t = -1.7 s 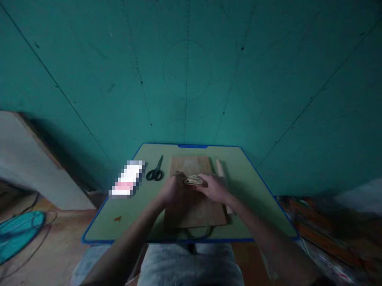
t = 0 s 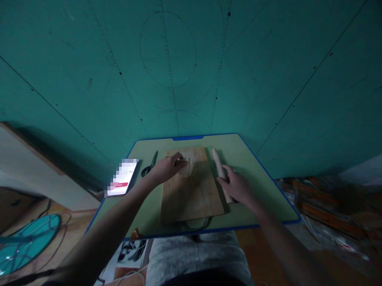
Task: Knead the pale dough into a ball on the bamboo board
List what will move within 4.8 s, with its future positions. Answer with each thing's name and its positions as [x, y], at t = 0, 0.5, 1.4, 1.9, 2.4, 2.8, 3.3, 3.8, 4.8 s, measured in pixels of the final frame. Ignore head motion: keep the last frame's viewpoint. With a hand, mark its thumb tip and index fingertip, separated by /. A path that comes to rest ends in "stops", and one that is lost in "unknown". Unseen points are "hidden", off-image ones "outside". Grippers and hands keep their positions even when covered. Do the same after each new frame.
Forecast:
pale dough: [185, 167] [187, 174] [186, 175] [186, 175] [186, 175] [186, 175] [187, 171] [182, 164] [182, 167]
wooden rolling pin: [221, 174] [223, 174] [173, 154] [184, 171] [184, 169] [187, 172] [232, 172] stops
left hand: [185, 163]/[182, 163] [188, 174]/[188, 175] [161, 144]/[157, 137] [169, 169]/[167, 175] [167, 168]/[167, 175] [163, 167]/[164, 168] [191, 176]/[191, 175] [178, 159]/[185, 161] [177, 159]/[183, 164]
right hand: [219, 178]/[221, 169] [224, 182]/[226, 181] [186, 164]/[193, 164] [199, 161]/[199, 164] [198, 160]/[199, 165] [209, 160]/[211, 169] [248, 175]/[249, 182] [187, 153]/[184, 157] [180, 176]/[183, 158]

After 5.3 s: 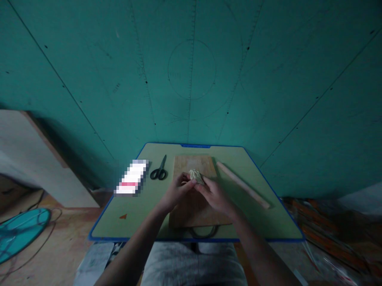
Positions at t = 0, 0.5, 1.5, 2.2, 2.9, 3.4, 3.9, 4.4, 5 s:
left hand: [198, 180]/[193, 182] [189, 178]/[188, 181] [196, 184]/[192, 177] [197, 181]/[189, 179] [195, 182]/[194, 181] [190, 179]/[188, 179] [196, 179]/[194, 179] [193, 180]/[189, 179] [196, 180]/[196, 177]
right hand: [195, 184]/[190, 177] [209, 171]/[200, 173] [200, 175]/[199, 168] [193, 185]/[195, 171] unknown

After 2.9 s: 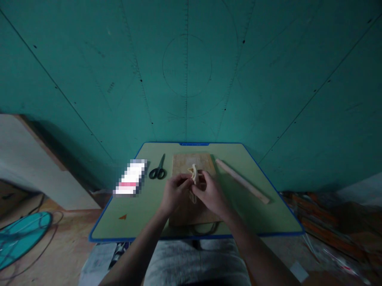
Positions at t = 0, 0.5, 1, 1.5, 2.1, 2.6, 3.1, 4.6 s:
left hand: [194, 180]/[193, 179] [189, 177]/[187, 177] [194, 177]/[193, 177] [192, 178]/[188, 177] [195, 178]/[195, 175] [194, 177]/[191, 175] [197, 177]/[195, 177] [174, 177]/[175, 175]

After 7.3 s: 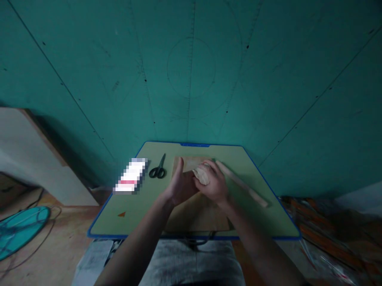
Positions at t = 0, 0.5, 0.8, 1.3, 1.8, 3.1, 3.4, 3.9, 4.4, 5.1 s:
pale dough: [202, 176] [204, 171] [198, 174] [197, 172] hidden [200, 173] [208, 171] [206, 177] [190, 165] [184, 169]
left hand: [182, 159]/[209, 168] [178, 159]/[189, 165] [196, 166]/[201, 161] [201, 160]/[198, 169] unknown
right hand: [196, 176]/[196, 166] [198, 169]/[205, 174] [197, 160]/[192, 171] [215, 158]/[195, 160] [200, 177]/[198, 165] [193, 173]/[194, 172] [209, 155]/[208, 163] [206, 153]/[209, 169] unknown

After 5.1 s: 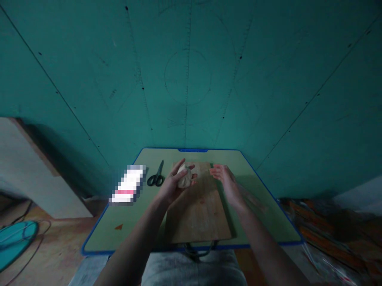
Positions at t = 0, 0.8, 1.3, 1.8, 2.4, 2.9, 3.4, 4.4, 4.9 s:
pale dough: [184, 176] [186, 179] [193, 186] [196, 189] [199, 191] [199, 191] [200, 184] [202, 173] [191, 189]
left hand: [189, 170]/[186, 163] [182, 163]/[187, 172] [175, 164]/[198, 169] [173, 161]/[179, 164] [158, 160]/[175, 162] [156, 164]/[169, 164] [162, 163]/[171, 167] [165, 161]/[170, 168] [163, 161]/[168, 168]
right hand: [222, 164]/[213, 167] [212, 175]/[208, 177] [185, 181]/[185, 185] unknown

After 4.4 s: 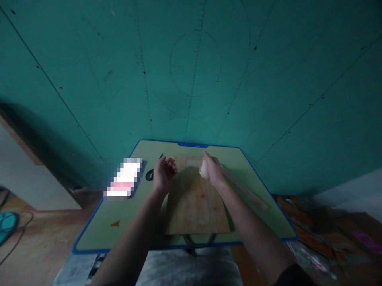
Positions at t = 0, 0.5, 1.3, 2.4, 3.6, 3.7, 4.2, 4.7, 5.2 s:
pale dough: [204, 169] [192, 185] [190, 180] [197, 176] [185, 180] [169, 173] [174, 176] [169, 179] [167, 177]
left hand: [167, 155]/[172, 163] [165, 155]/[169, 163] [172, 162]/[177, 168] [174, 160]/[176, 162] [187, 173]/[189, 175] [168, 159]/[175, 165] [173, 164]/[175, 169] [168, 165]/[171, 169] [163, 165]/[168, 168]
right hand: [202, 153]/[200, 166] [193, 186]/[191, 182] [189, 187]/[185, 177] [198, 185]/[196, 170] [223, 192]/[219, 188] [219, 191]/[214, 186] [182, 222]/[182, 194] [183, 180]/[187, 166] [174, 220]/[177, 191]

